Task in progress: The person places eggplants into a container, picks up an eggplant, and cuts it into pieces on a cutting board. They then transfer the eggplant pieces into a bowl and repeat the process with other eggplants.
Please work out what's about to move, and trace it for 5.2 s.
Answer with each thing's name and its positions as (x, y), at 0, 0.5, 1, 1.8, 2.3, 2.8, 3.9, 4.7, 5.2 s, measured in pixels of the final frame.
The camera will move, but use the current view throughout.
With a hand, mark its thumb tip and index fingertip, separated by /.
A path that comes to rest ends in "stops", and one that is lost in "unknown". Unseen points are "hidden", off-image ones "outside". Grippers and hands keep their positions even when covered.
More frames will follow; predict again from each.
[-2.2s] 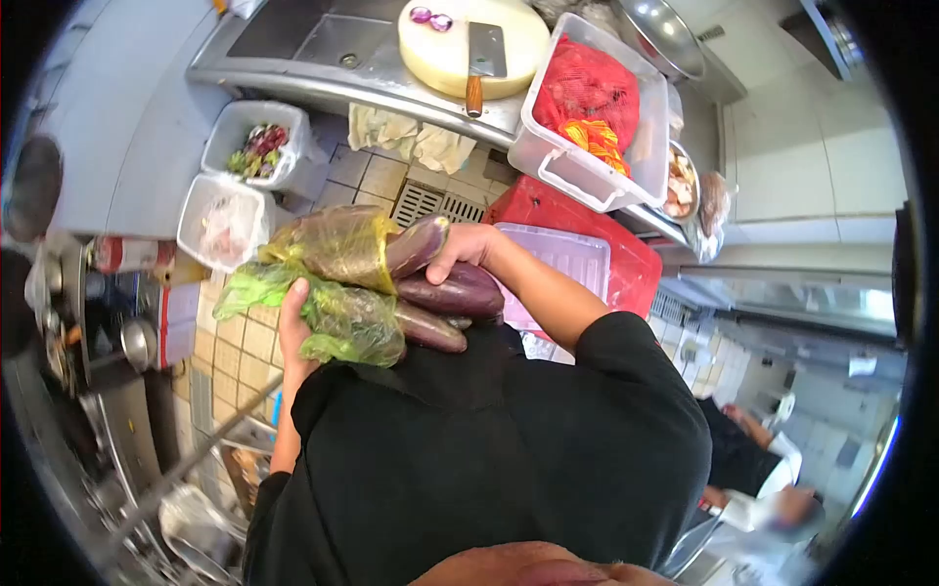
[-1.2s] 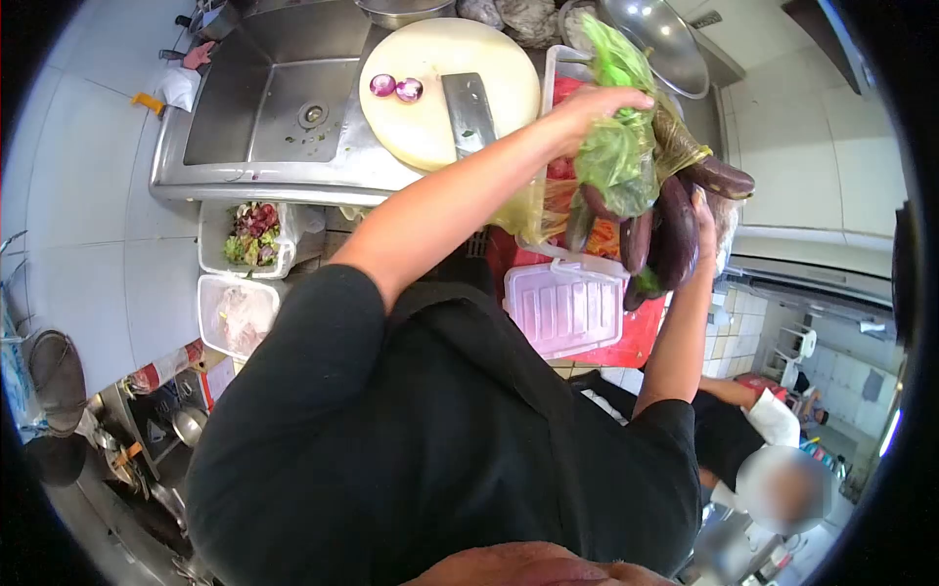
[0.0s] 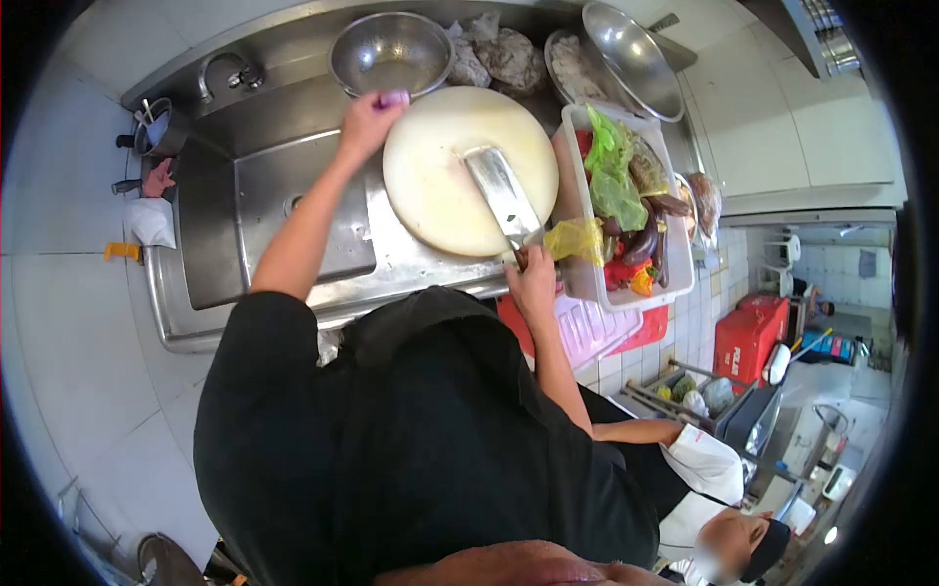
red onion halves: (392, 100) (391, 73) stops
cleaver with wooden handle: (505, 202) (561, 192) (549, 182) (500, 187) (503, 197) hidden (521, 224) (509, 182) (541, 201)
long purple eggplant: hidden hidden hidden hidden hidden hidden hidden (661, 219) (496, 181)
left hand: (404, 105)/(392, 99) (486, 128)/(469, 100) (377, 160)/(341, 158) outside unknown
right hand: (510, 269)/(524, 252) (545, 247)/(554, 238) (549, 248)/(555, 239) (518, 245)/(529, 231) (531, 253)/(537, 243) unknown

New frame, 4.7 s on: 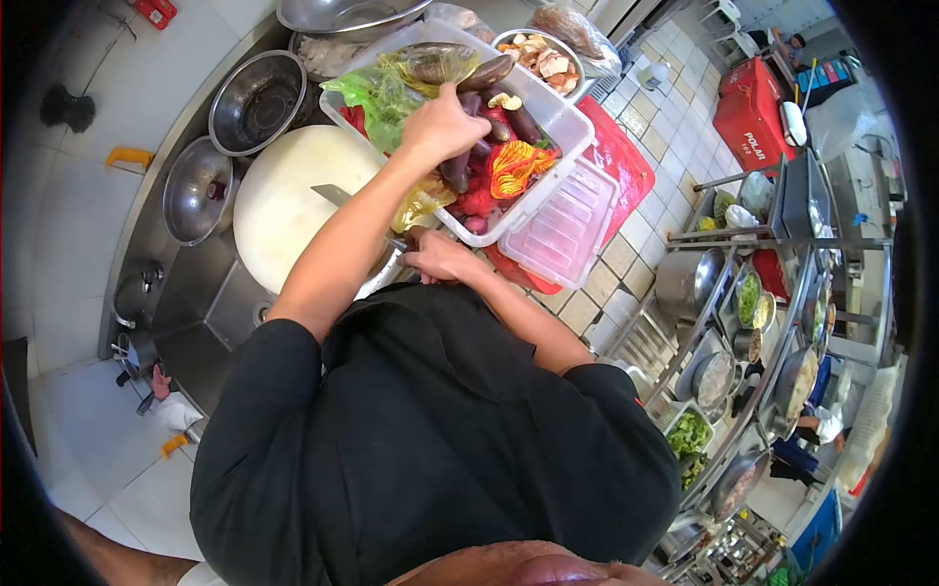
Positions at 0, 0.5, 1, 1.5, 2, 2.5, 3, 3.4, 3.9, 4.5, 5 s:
cleaver with wooden handle: (337, 198) (354, 199) (337, 191) (301, 227) (273, 275) (249, 299) (254, 298) (279, 253) (299, 227) (306, 222) (305, 219)
long purple eggplant: (469, 105) (272, 243) (284, 259) (294, 284) (279, 325) (271, 345) (277, 352) (282, 340) (292, 313) (292, 312) (283, 334)
left hand: (480, 121)/(450, 94) (274, 232)/(277, 221) (284, 249)/(291, 244) (301, 272)/(299, 269) (278, 313)/(277, 307) (270, 337)/(270, 334) (273, 341)/(277, 341) (281, 326)/(282, 326) (293, 302)/(289, 298) (297, 300)/(296, 297) (283, 324)/(282, 324)
right hand: (402, 259)/(412, 254) (386, 261)/(398, 250) (371, 245)/(382, 232) (343, 251)/(337, 235) (303, 285)/(303, 272) (271, 309)/(270, 300) (285, 303)/(289, 295) (315, 270)/(326, 262) (338, 250)/(349, 245) (343, 247)/(351, 240) (346, 247)/(355, 243)

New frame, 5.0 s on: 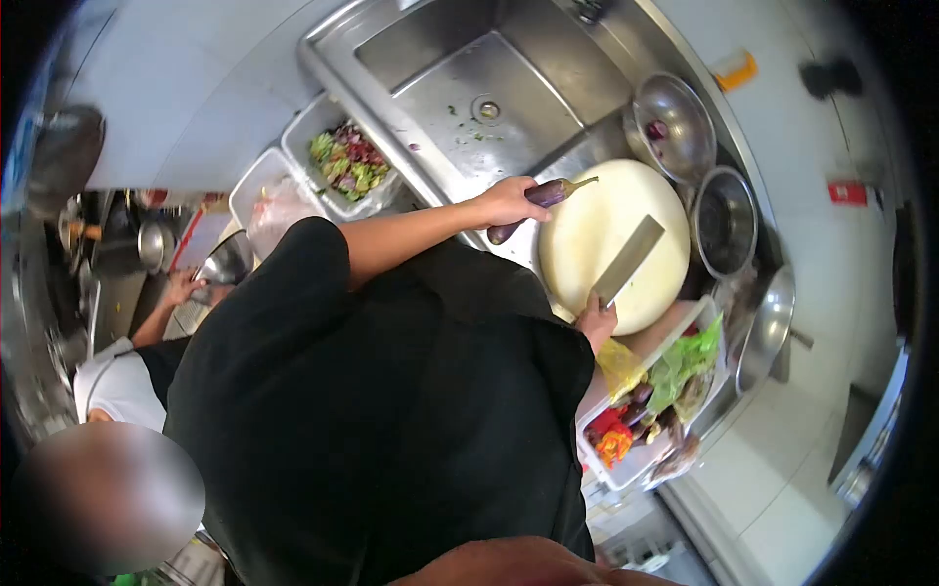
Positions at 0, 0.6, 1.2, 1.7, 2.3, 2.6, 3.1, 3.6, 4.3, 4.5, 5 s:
cleaver with wooden handle: (628, 259) (465, 141) (362, 143) (292, 175) (341, 139) (473, 144) (606, 296) (602, 332) (617, 272) (608, 273) (584, 309)
long purple eggplant: (530, 204) (347, 168) (294, 191) (292, 207) (262, 202) (346, 146) (541, 207) (611, 278) (609, 269) (608, 271) (628, 276)
left hand: (548, 217)/(537, 201) (378, 163)/(374, 156) (323, 178)/(316, 172) (321, 172)/(317, 165) (295, 183)/(291, 184) (371, 153)/(363, 127) (565, 168)/(559, 176) (587, 266)/(598, 251) (581, 261)/(591, 246) (580, 260)/(591, 245) (583, 272)/(601, 261)
right hand: (592, 294)/(590, 298) (479, 188)/(490, 179) (382, 156)/(385, 144) (351, 160)/(337, 147) (388, 156)/(393, 152) (480, 196)/(491, 201) (569, 324)/(559, 331) (568, 358)/(569, 361) (588, 312)/(589, 319) (576, 316)/(578, 321) (556, 346)/(556, 354)

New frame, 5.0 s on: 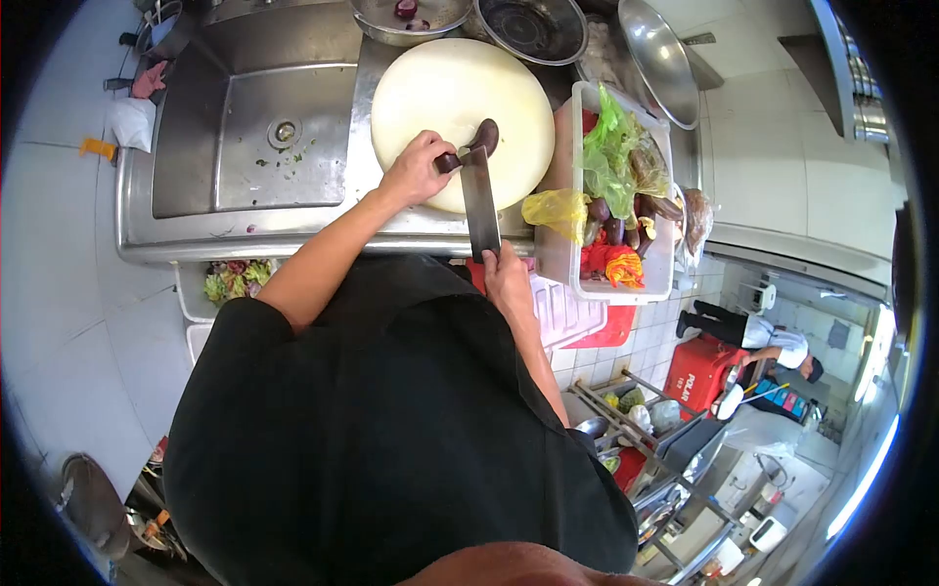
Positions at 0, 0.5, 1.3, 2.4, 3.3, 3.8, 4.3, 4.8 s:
cleaver with wooden handle: (478, 201) (472, 191) (460, 191) (445, 192) (486, 177) (464, 187) (475, 223) (530, 135)
cut eggplant section: (448, 161) (441, 168) (438, 166) (430, 173) (452, 168) (446, 169) (463, 161) (550, 54)
left hand: (447, 176)/(451, 153) (434, 179)/(434, 154) (434, 180)/(441, 157) (422, 190)/(426, 167) (453, 186)/(451, 157) (444, 185)/(449, 160) (466, 188)/(467, 159) (556, 71)/(558, 41)
right hand: (487, 251)/(495, 255) (473, 245)/(483, 252) (466, 250)/(477, 258) (453, 248)/(464, 254) (493, 233)/(502, 237) (476, 232)/(484, 236) (473, 255)/(473, 265) (519, 188)/(516, 198)

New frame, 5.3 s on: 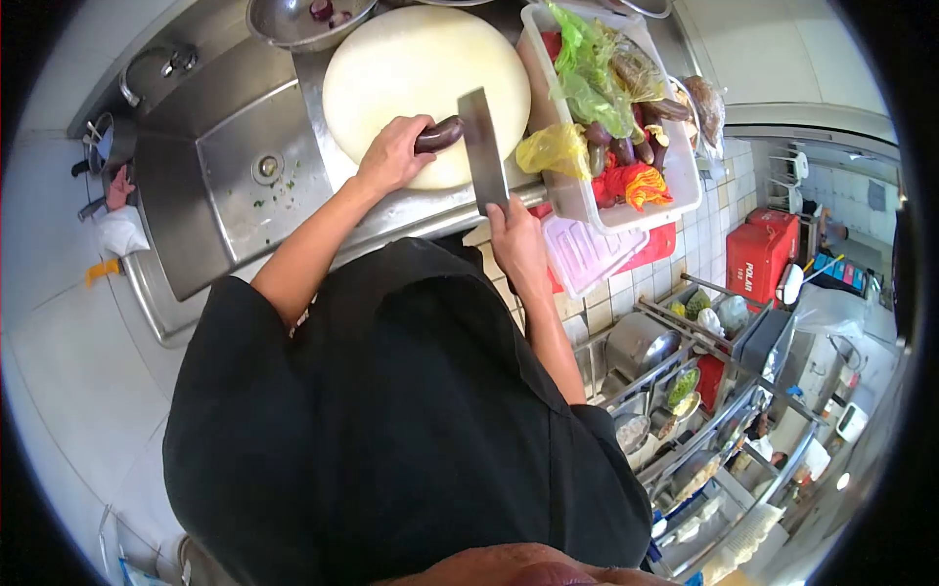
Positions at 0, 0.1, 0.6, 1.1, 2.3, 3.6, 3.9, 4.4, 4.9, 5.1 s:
cleaver with wooden handle: (483, 149) (464, 142) (452, 166) (456, 179) (416, 165) (400, 180) (442, 158) (446, 160) (492, 150) (505, 160)
long purple eggplant: (437, 135) (432, 143) (434, 142) (459, 139) stops
cut eggplant section: hidden hidden hidden (409, 155) (388, 182) (390, 172) (408, 159) (414, 152) (429, 144) (429, 139)
left hand: (432, 155)/(429, 126) (432, 161)/(431, 131) (428, 160)/(424, 134) (409, 170)/(405, 149) (394, 190)/(389, 167) (390, 191)/(384, 170) (417, 173)/(407, 146) (422, 164)/(418, 140) (427, 158)/(436, 125) (427, 147)/(428, 128)
right hand: (493, 205)/(503, 206) (481, 198)/(492, 201) (469, 218)/(480, 220) (478, 234)/(491, 235) (443, 213)/(455, 211) (438, 226)/(450, 227) (471, 212)/(482, 214) (476, 213)/(488, 211) (502, 204)/(509, 207) (512, 212)/(517, 216)

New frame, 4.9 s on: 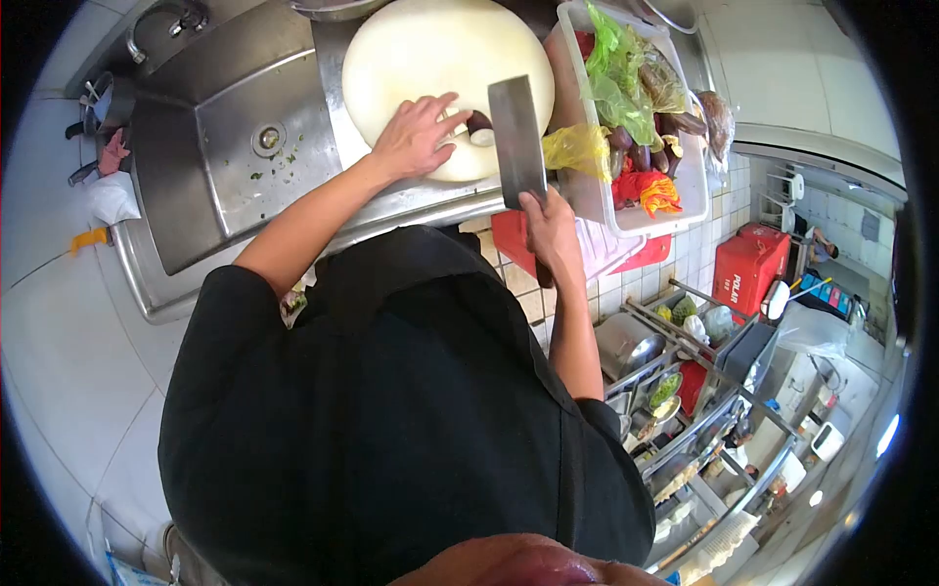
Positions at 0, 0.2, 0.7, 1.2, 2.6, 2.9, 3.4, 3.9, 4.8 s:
cleaver with wooden handle: (516, 142) (528, 153) (527, 172) (512, 165) (462, 163) (468, 154) (455, 168) (497, 144) (511, 147)
long purple eggplant: (480, 127) (480, 127) (480, 127) (471, 140) (442, 154) (422, 164) (427, 164) (455, 142) (452, 134)
cut eggplant section: (452, 129) (452, 124) outside hidden hidden hidden hidden hidden hidden
left hand: (449, 143)/(462, 110) (449, 132)/(452, 112) outside (471, 154)/(478, 132) (442, 165)/(446, 146) (424, 176)/(429, 156) (433, 174)/(434, 154) (458, 156)/(458, 134) (407, 133)/(405, 109)
right hand: (522, 197)/(527, 200) (532, 207)/(534, 211) (523, 215)/(523, 222) (515, 217)/(523, 222) (481, 219)/(491, 223) (486, 206)/(497, 210) (484, 226)/(494, 228) (512, 201)/(524, 205) (519, 199)/(526, 199)

